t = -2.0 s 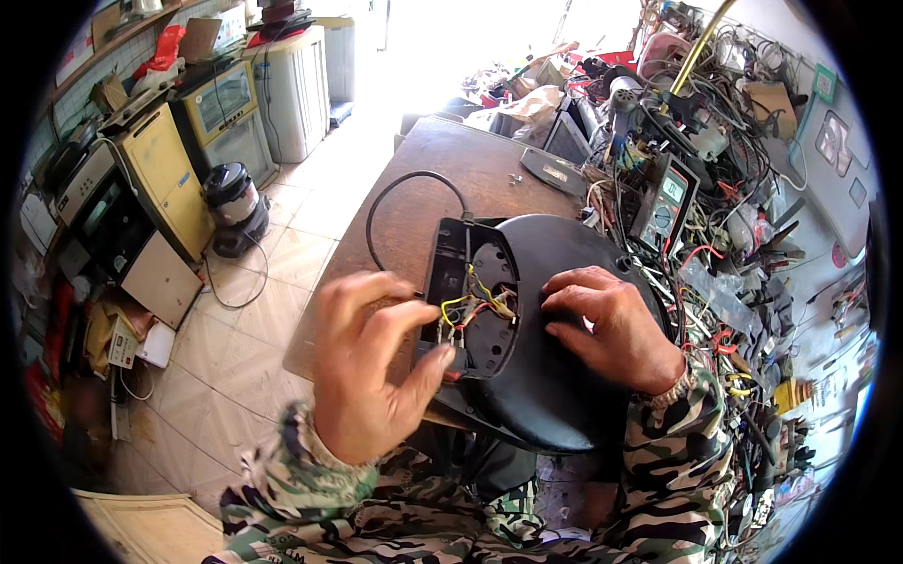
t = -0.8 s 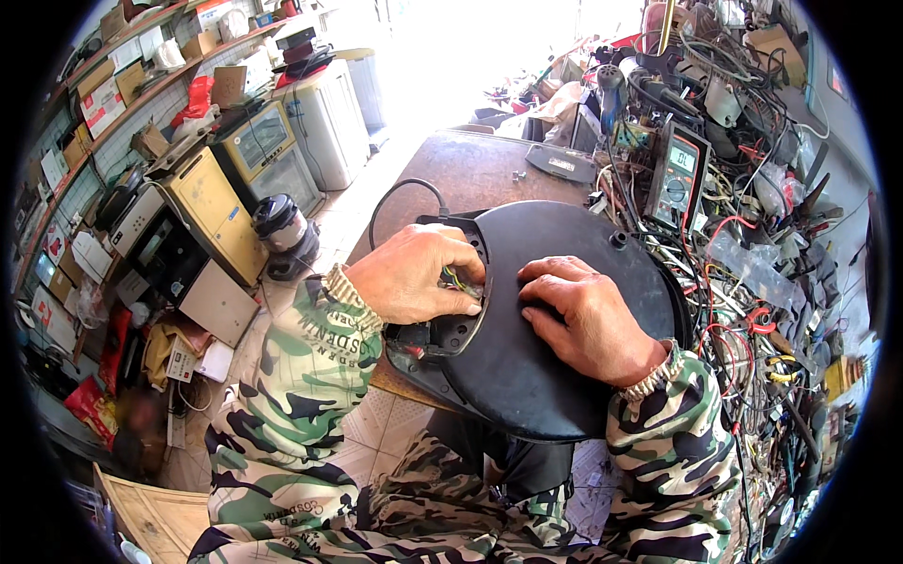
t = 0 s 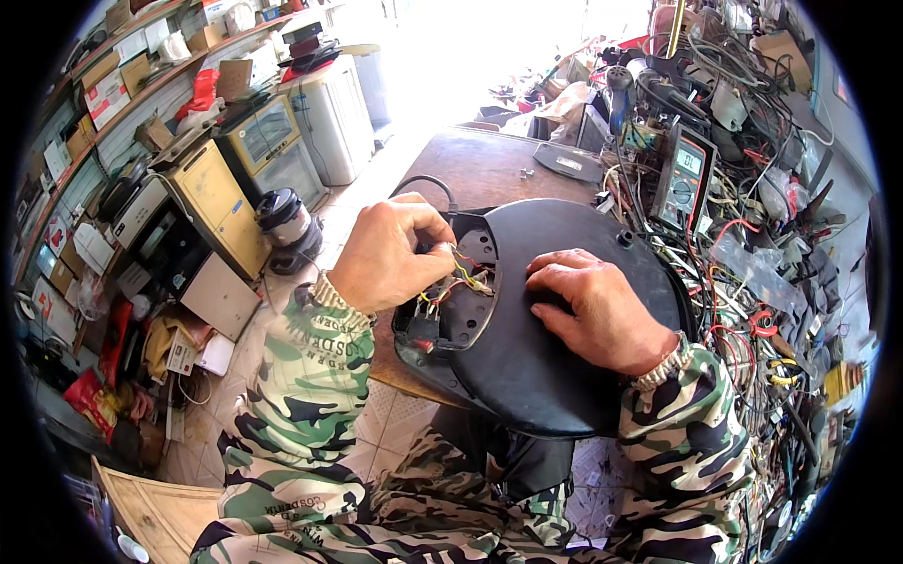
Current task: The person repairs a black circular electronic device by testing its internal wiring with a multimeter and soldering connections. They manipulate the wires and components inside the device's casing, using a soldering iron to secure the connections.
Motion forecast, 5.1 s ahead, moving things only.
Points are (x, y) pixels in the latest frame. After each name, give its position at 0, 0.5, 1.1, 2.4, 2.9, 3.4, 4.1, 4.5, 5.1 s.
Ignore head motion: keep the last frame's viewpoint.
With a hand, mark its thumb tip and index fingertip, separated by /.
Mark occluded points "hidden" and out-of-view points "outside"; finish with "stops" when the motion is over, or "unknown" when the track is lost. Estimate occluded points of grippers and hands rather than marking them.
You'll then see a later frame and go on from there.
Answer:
small rocker switch with red button: (422, 336) (422, 336) (426, 343) (408, 285) (404, 285) (410, 290) (416, 294) (422, 296) (431, 333)
bundle of yellow and red internal wires: (457, 279) (439, 282) (445, 288) (442, 285) (440, 285) (442, 283) (446, 284) (448, 284) (457, 285)
left hand: (439, 250)/(441, 244) (423, 277)/(423, 272) (426, 361)/(418, 313) (401, 298)/(403, 263) (385, 274)/(395, 267) (407, 301)/(401, 267) (417, 313)/(408, 276) (425, 315)/(413, 277) (411, 348)/(418, 319)
right hand: (542, 309)/(534, 286) (465, 287)/(452, 275) (473, 282)/(463, 276) (466, 271)/(461, 271) (460, 285)/(453, 281) (459, 283)/(451, 276) (465, 295)/(457, 284) (466, 302)/(458, 292) (530, 318)/(520, 297)

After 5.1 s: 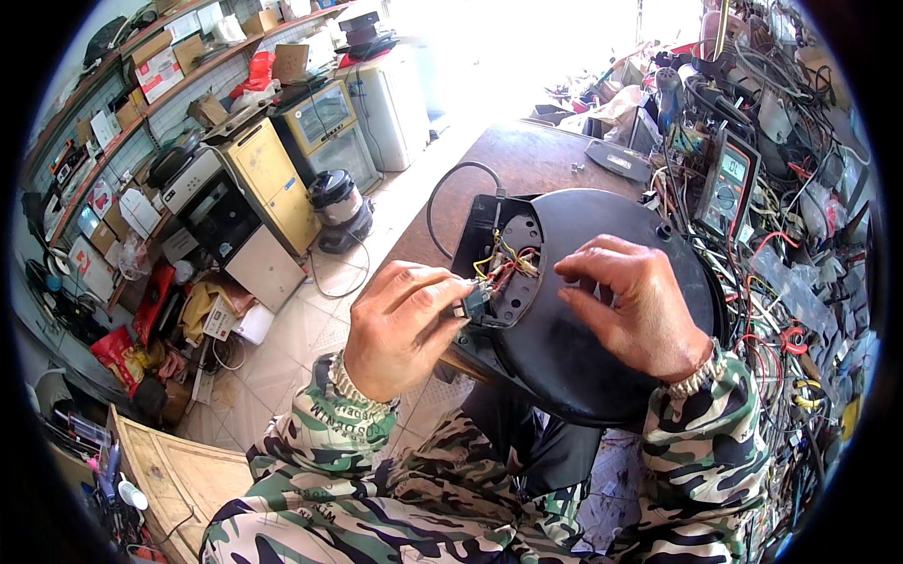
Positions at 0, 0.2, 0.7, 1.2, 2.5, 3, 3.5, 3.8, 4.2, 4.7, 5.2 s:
left hand: (454, 316)/(465, 285) (453, 318)/(476, 296) (467, 310)/(484, 290) (461, 309)/(481, 288) (467, 309)/(483, 289) (462, 313)/(479, 287) (448, 312)/(472, 291) (464, 322)/(473, 301) (456, 334)/(465, 312) (465, 334)/(449, 271) (457, 261)/(452, 221)
right hand: (570, 295)/(562, 273) (558, 320)/(552, 298) (546, 331)/(541, 311) (542, 331)/(536, 314) (540, 331)/(535, 312) (540, 331)/(533, 312) (539, 330)/(536, 314) (537, 328)/(535, 313) (531, 331)/(528, 314) (612, 434)/(628, 355) (624, 430)/(615, 378)

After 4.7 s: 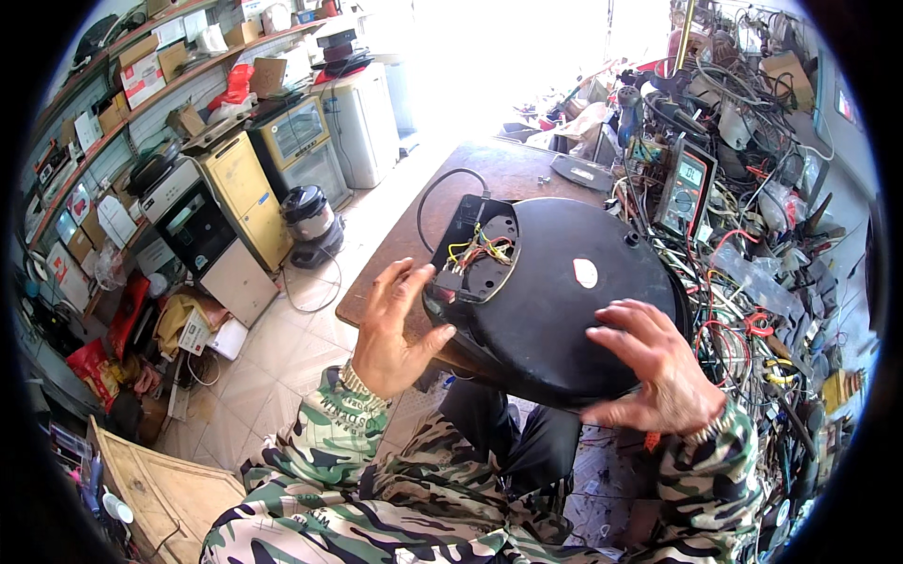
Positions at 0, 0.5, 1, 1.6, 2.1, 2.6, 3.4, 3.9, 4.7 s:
black round electric griddle: (557, 299) (561, 292) (547, 261) (541, 257) (556, 263) stops
left hand: (447, 326)/(432, 268) (437, 262)/(431, 227) (431, 189)/(433, 185) (444, 234)/(439, 222) (471, 256)/(441, 217) (470, 258)/(441, 218) (465, 223)/(456, 207) (465, 239)/(449, 208) (481, 250)/(452, 212)
right hand: (591, 407)/(597, 334) (601, 410)/(587, 359) (507, 340)/(508, 293) (624, 363)/(635, 342) (615, 382)/(619, 343) (610, 386)/(612, 349) (639, 256)/(658, 234) (625, 268)/(647, 243) (619, 275)/(649, 245)

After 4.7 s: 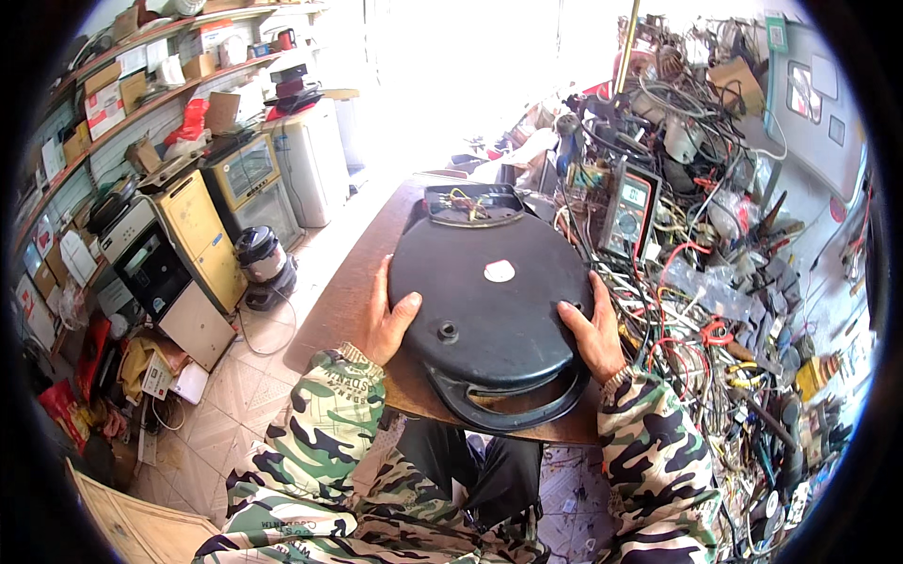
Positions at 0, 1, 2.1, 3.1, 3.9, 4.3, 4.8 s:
black round electric griddle: (490, 303) (491, 306) (481, 304) (566, 327) stops
red multimeter probe with lead: hidden hidden (697, 413) (697, 413) (760, 308) (764, 341) (772, 363)
left hand: (416, 294)/(389, 256) (416, 303)/(389, 261) (384, 285)/(372, 252) (631, 467)/(632, 434) (653, 380)/(653, 361) (685, 268)/(688, 265) (697, 342)/(695, 324)
right hand: (560, 307)/(591, 272) (568, 312)/(599, 277) (718, 295)/(711, 297) (721, 364)/(735, 358) (744, 302)/(749, 302) (740, 350)/(745, 344) (749, 372)/(749, 358)

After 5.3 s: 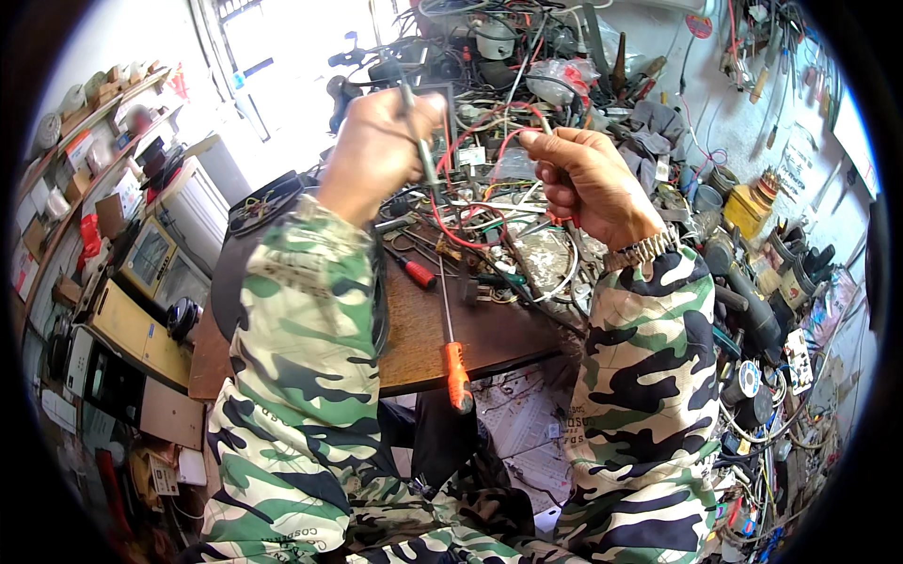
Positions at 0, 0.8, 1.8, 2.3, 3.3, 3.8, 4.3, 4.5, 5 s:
red multimeter probe with lead: (556, 162) (626, 104) (410, 184) (352, 161) (647, 112) (558, 166) (471, 241) (427, 292) (403, 239)
black multimeter probe with lead: (420, 141) (346, 218) (354, 260) (372, 161) (636, 126) (560, 194) (493, 265) (449, 301) (449, 244)
orange-handled screwdriver: (451, 350) (451, 350) (451, 350) (451, 350) (382, 360) hidden hidden hidden hidden
power plug with black cord: (468, 292) (468, 292) (468, 292) (468, 292) (468, 292) (464, 279) (345, 268) (283, 273) (266, 234)
left hand: (438, 90)/(433, 116) (371, 225)/(375, 254) (364, 295)/(375, 269) (397, 164)/(401, 116) (386, 413)/(398, 387) (476, 279)/(457, 252) (376, 292)/(377, 246) (305, 288)/(306, 251) (281, 241)/(289, 219)
right hand: (529, 137)/(539, 160) (633, 54)/(582, 50) (496, 192)/(479, 162) (410, 192)/(475, 190) (635, 87)/(632, 118) (552, 155)/(554, 170) (483, 247)/(485, 251) (436, 297)/(443, 296) (417, 263)/(424, 265)

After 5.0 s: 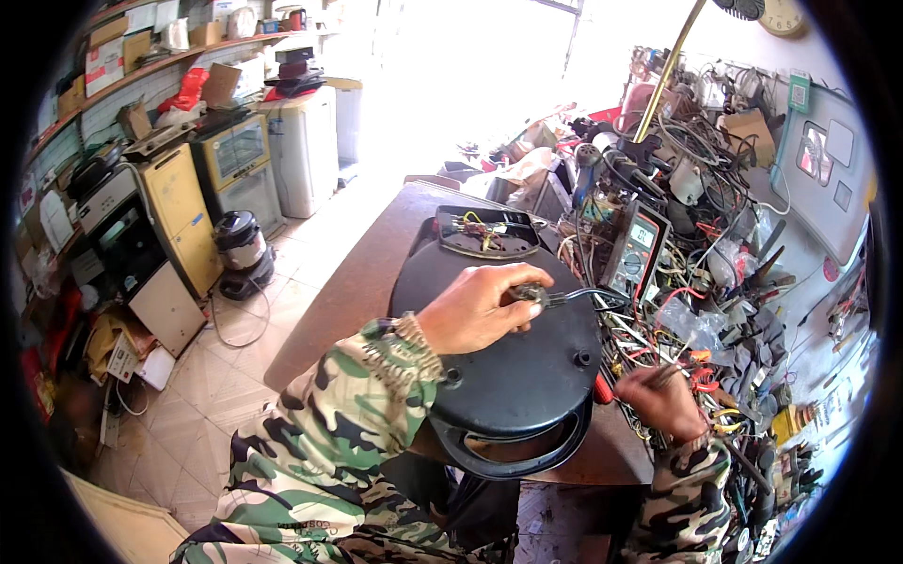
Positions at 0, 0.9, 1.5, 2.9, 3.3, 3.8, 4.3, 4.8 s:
red multimeter probe with lead: (652, 379) (563, 287) (548, 294) (543, 293) (542, 292) (541, 292) (536, 295) (559, 297)
black multimeter probe with lead: (653, 386) (573, 297) (558, 306) (550, 304) (549, 304) (549, 304) (550, 305) (568, 309)
power plug with black cord: (529, 296) (506, 307) (500, 317) (520, 319) (518, 319) (519, 319) (513, 318) (502, 317)
left hand: (533, 309)/(543, 287) (500, 329)/(502, 296) (495, 335)/(496, 302) (424, 224)/(409, 224) (422, 224)/(407, 224) (424, 222)/(409, 219) (429, 224)/(413, 230) (409, 233)/(426, 230)
right hand: (620, 387)/(617, 388) (541, 285)/(526, 293) (530, 294)/(521, 314) (522, 296)/(513, 315) (522, 296)/(509, 313) (524, 296)/(513, 316) (523, 296)/(512, 311) (543, 296)/(531, 302)

